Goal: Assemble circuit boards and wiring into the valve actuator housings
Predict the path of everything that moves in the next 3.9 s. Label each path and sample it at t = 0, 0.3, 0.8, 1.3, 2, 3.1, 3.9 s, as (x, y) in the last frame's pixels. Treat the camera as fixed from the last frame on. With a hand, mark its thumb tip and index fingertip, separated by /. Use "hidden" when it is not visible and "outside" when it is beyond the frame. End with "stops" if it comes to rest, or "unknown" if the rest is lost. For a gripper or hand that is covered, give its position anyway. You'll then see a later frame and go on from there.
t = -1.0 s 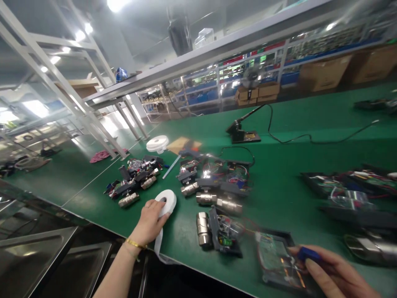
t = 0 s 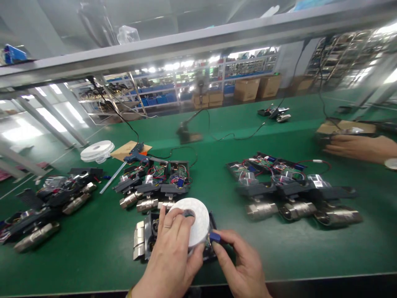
white double-sided tape roll: (189, 221) (189, 221) (181, 225) (99, 230) (101, 227) stops
valve actuator with open housing: (169, 238) (169, 238) (169, 238) (169, 238) (169, 234) (170, 224) (171, 225)
small blue wired battery: (215, 237) (213, 237) (214, 232) (217, 224) (199, 242) hidden (193, 235)
left hand: (196, 241)/(198, 223) (196, 240)/(199, 223) (195, 240)/(190, 224) (107, 235)/(100, 224) (186, 230)/(183, 237) (183, 216)/(184, 226) (186, 225)/(186, 235)
right hand: (217, 244)/(212, 238) (216, 244)/(211, 238) (212, 234)/(211, 234) (216, 228)/(214, 225) (206, 244)/(198, 239) (197, 239)/(186, 231) (201, 231)/(198, 235)

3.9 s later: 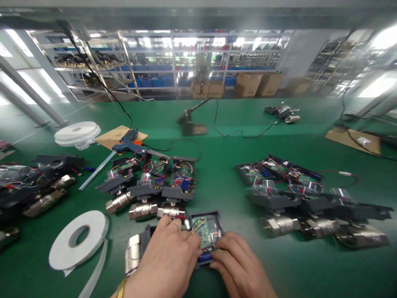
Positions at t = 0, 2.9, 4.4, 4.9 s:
valve actuator with open housing: (176, 244) (225, 215) (235, 258) (235, 258)
valve actuator with open housing: (177, 190) (177, 190) (149, 271) (150, 262)
small blue wired battery: (185, 185) (185, 185) (163, 269) (183, 266)
left hand: (195, 244)/(194, 256) (222, 219)/(221, 202) unknown
right hand: (216, 256)/(211, 259) (236, 201)/(229, 196) (185, 223)/(165, 206) (190, 216)/(173, 206)

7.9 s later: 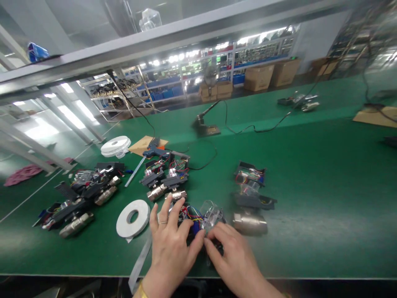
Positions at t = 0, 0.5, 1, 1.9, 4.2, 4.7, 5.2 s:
white double-sided tape roll: (133, 218) (133, 218) (133, 218) (133, 218) (131, 216) (135, 218) (141, 226)
small blue wired battery: (196, 227) (200, 227) (204, 239) (191, 262) hidden hidden (214, 222)
left hand: (199, 226)/(194, 226) (190, 224)/(193, 227) (203, 243)/(203, 234) (194, 264)/(196, 257) (147, 216)/(139, 216) (142, 229)/(140, 217) (148, 238)/(143, 229)
right hand: (207, 237)/(208, 248) (212, 232)/(215, 247) (214, 240)/(210, 247) (218, 238)/(211, 237) unknown

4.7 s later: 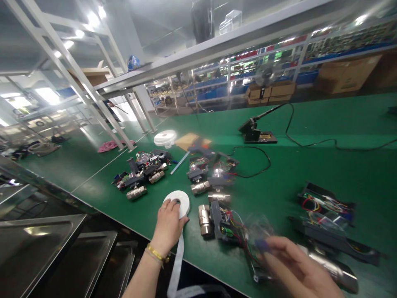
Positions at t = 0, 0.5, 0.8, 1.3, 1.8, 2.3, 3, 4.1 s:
white double-sided tape roll: (176, 204) (185, 214) (230, 230) (228, 226) (227, 228) (173, 205) (169, 211) (169, 211)
small blue wired battery: hidden (271, 243) (274, 251) (269, 252) (273, 251) (277, 243) (279, 248) (258, 264)
left hand: (183, 217)/(181, 206) (194, 228)/(189, 218) (257, 256)/(247, 238) (262, 254)/(249, 235) (253, 253)/(252, 233) (198, 220)/(187, 206) (249, 267)/(259, 255) (245, 263)/(257, 256)

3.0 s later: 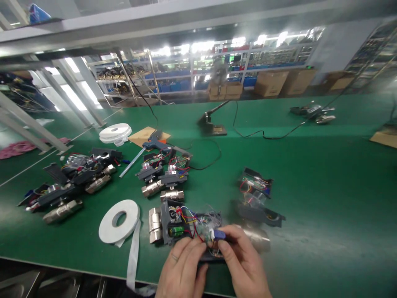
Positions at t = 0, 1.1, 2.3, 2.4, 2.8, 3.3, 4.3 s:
valve actuator with open housing: (184, 228) (183, 227) (185, 221) (185, 217) (217, 201) (220, 198) (220, 198)
valve actuator with open housing: (174, 179) (174, 179) (174, 179) (174, 179) (174, 179) (170, 176) (167, 217)
small blue wired battery: (219, 235) (202, 256) (206, 232) (209, 223) hidden hidden hidden
left hand: (196, 260)/(204, 246) (192, 258)/(200, 250) (173, 241)/(175, 209) (178, 248)/(175, 207) (225, 213)/(206, 190) (186, 174)/(170, 162) (143, 222)/(163, 191)
right hand: (222, 241)/(217, 235) (209, 258)/(204, 257) (209, 229)/(213, 231) (209, 217)/(213, 219) (229, 180)/(231, 181) (214, 154)/(210, 153) (187, 225)/(182, 201)

